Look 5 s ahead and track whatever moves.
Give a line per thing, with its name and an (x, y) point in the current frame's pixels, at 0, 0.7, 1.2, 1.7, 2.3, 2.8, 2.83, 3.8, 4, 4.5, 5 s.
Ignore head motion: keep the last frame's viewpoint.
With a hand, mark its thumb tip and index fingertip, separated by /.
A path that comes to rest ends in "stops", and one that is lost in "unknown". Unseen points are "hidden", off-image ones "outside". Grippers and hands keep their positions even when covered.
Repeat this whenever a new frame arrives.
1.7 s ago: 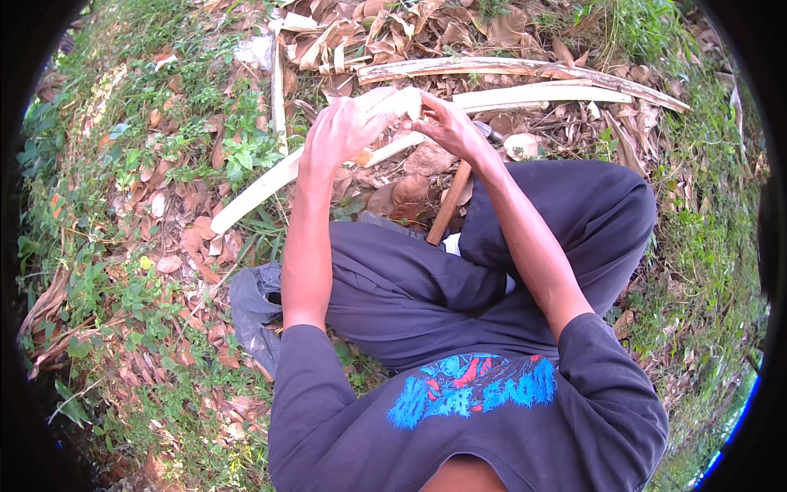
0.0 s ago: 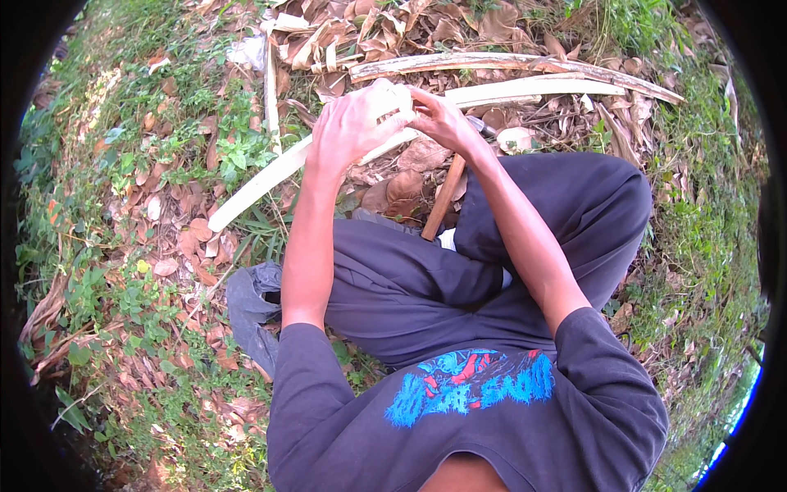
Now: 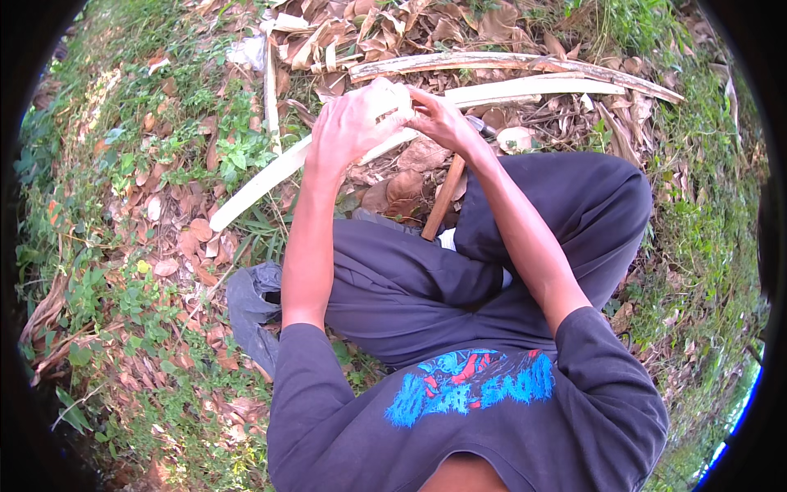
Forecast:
claw hammer with wooden handle: (451, 183) (451, 183) (451, 183) (451, 183) (461, 169) (486, 172) (486, 170) (466, 117) (438, 91) stops
left hand: (407, 117)/(388, 97) (400, 113)/(396, 98) (403, 116)/(398, 97) (402, 118)/(393, 92) (399, 109)/(398, 88) (401, 105)/(405, 92) (401, 105)/(404, 92) (402, 110)/(398, 91) (403, 111)/(402, 93) (398, 110)/(401, 92) (403, 112)/(408, 99)
right hand: (401, 120)/(400, 95) (399, 121)/(402, 95) (399, 120)/(402, 92) (419, 129)/(431, 103) (446, 176)/(462, 179) (479, 191)/(485, 191) (479, 192)/(486, 191) (445, 151)/(454, 112) (410, 123)/(423, 89) stops

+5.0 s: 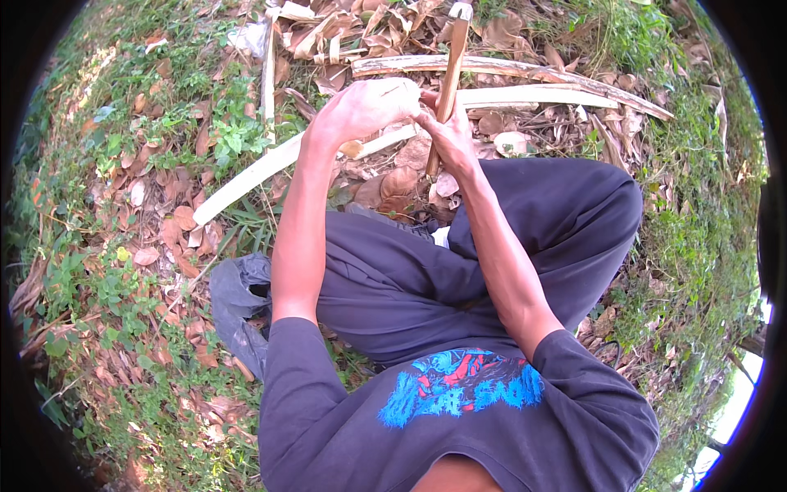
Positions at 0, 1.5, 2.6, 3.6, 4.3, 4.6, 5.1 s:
claw hammer with wooden handle: (449, 90) (466, 151) (461, 169) (471, 170) (505, 170) (473, 150) (460, 154)
long pale wooden strip: (295, 149) (297, 142) (298, 140) (299, 132) stops
left hand: (408, 108)/(413, 95) (414, 98)/(407, 86) (414, 99)/(405, 86) (412, 102)/(404, 83) (404, 118)/(388, 84) (406, 113)/(390, 78) (412, 117)/(394, 80)
right hand: (411, 115)/(426, 93) (477, 189)/(493, 201) (472, 201)/(481, 214) (479, 209)/(494, 217) (494, 219)/(509, 226) (470, 203)/(481, 175) (465, 211)/(469, 197)

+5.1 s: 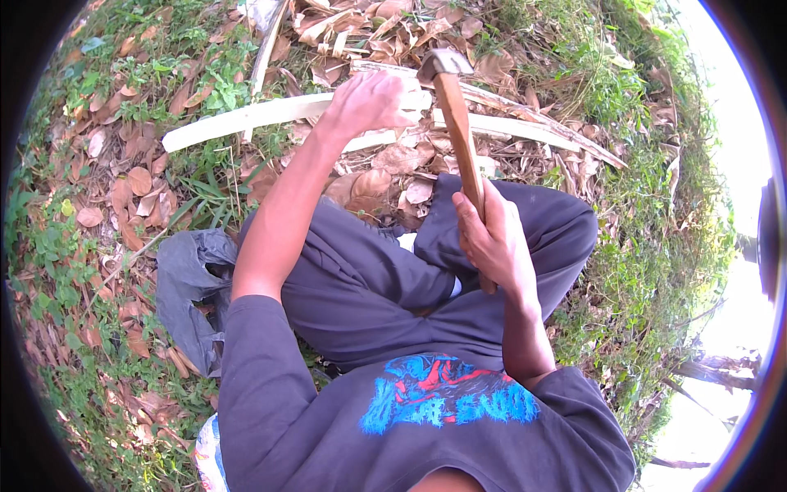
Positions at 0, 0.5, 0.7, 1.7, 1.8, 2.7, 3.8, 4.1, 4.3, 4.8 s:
claw hammer with wooden handle: (466, 157) (471, 174) (472, 179) (439, 198) (439, 203) (445, 207) (438, 98) (439, 111) (441, 109) (438, 116)
long pale wooden strip: (290, 108) (292, 105) (290, 105) (286, 107) (291, 104) (316, 121) (322, 104) (263, 103) (272, 134) (301, 116)
left hand: (405, 123)/(397, 85) (404, 115)/(395, 82) (404, 107)/(398, 82) (393, 98)/(398, 87) (394, 97)/(402, 86) (387, 97)/(394, 78) (398, 69)/(407, 44) (374, 88)/(368, 57) (351, 114)/(343, 104) (395, 93)/(388, 80)
right hand: (452, 212)/(454, 201) (457, 208)/(465, 219) (457, 213)/(465, 226) (430, 229)/(434, 235) (429, 233)/(433, 239) (432, 233)/(436, 240) (404, 112)/(417, 111) (410, 123)/(425, 118) (409, 118)/(423, 114) (405, 131)/(421, 123)

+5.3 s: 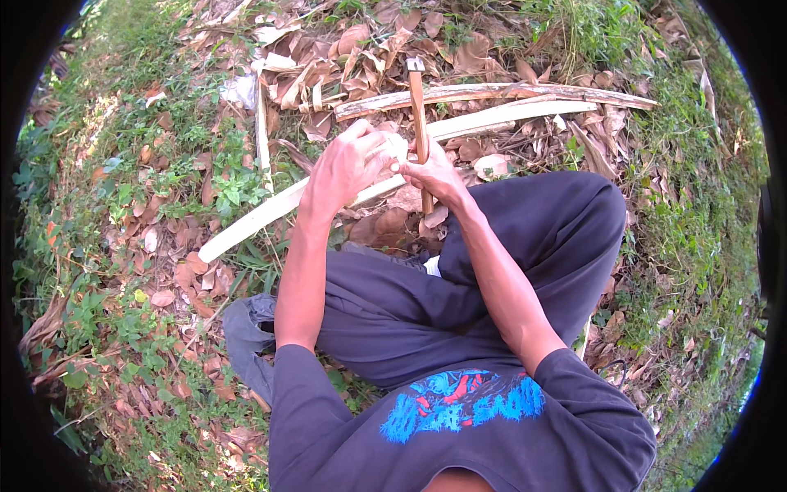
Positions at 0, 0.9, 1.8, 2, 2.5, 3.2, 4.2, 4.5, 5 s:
claw hammer with wooden handle: (422, 137) (422, 137) (421, 137) (423, 138) (478, 158) (473, 187) (467, 198) stops
long pale wooden strip: (291, 198) (293, 203) (296, 204) (293, 206) (299, 204) (302, 203) (301, 203) (304, 212) (301, 204)
right hand: (391, 168)/(408, 148) (391, 166)/(410, 149) (393, 164)/(409, 150) (400, 163)/(412, 151) (478, 183)/(481, 196) (474, 232)/(495, 243) (469, 237)/(493, 252) stops

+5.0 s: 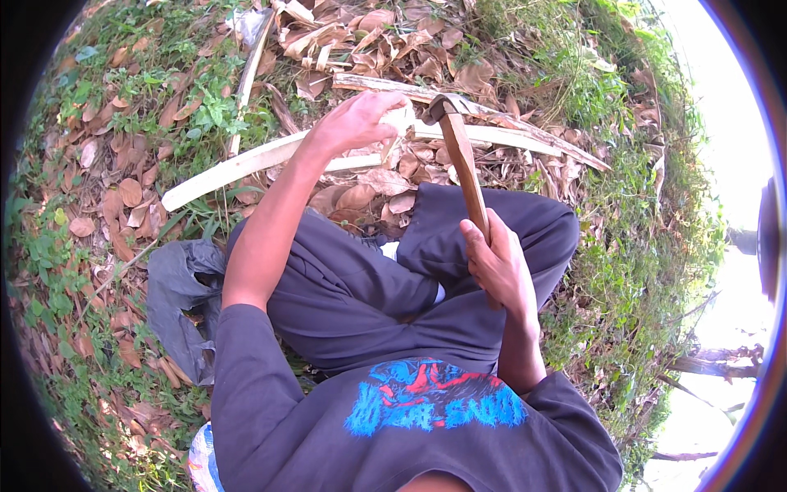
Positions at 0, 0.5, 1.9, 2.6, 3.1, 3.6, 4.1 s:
claw hammer with wooden handle: (471, 188) (464, 190) (451, 190) (455, 184) (453, 174) (461, 180) (501, 222)
long pale wooden strip: (282, 150) (276, 152) (271, 155) (275, 146) (273, 144) (274, 145) (259, 148)
left hand: (393, 128)/(399, 103) (392, 131)/(396, 112) (393, 134)/(398, 111) (385, 121)/(387, 103) (391, 126)/(388, 107) (391, 130)/(391, 111) (372, 122)/(373, 106)
right hand: (464, 221)/(474, 240) (449, 223)/(461, 231) (433, 222)/(447, 227) (445, 219)/(455, 228) (449, 217)/(464, 212) (454, 216)/(469, 221) (493, 243)/(501, 248)

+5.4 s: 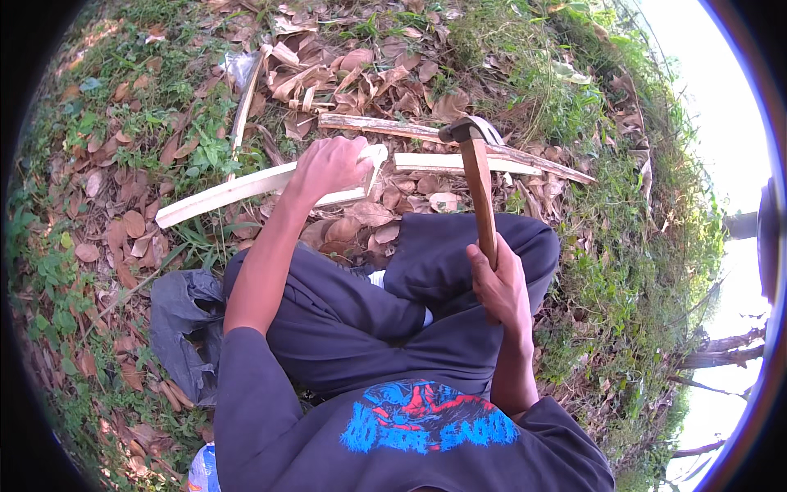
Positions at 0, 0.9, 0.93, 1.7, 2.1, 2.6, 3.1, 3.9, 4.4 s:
claw hammer with wooden handle: (483, 209) (450, 209) (449, 209) (439, 198) (435, 207) (433, 201) (432, 215) stops
right hand: (469, 244)/(476, 257) (442, 244)/(451, 254) (441, 244)/(451, 254) (432, 237)/(449, 239) (426, 246)/(442, 246) (424, 243)/(444, 245) (424, 246)/(441, 250) (415, 249)/(434, 251) (411, 250)/(430, 255)

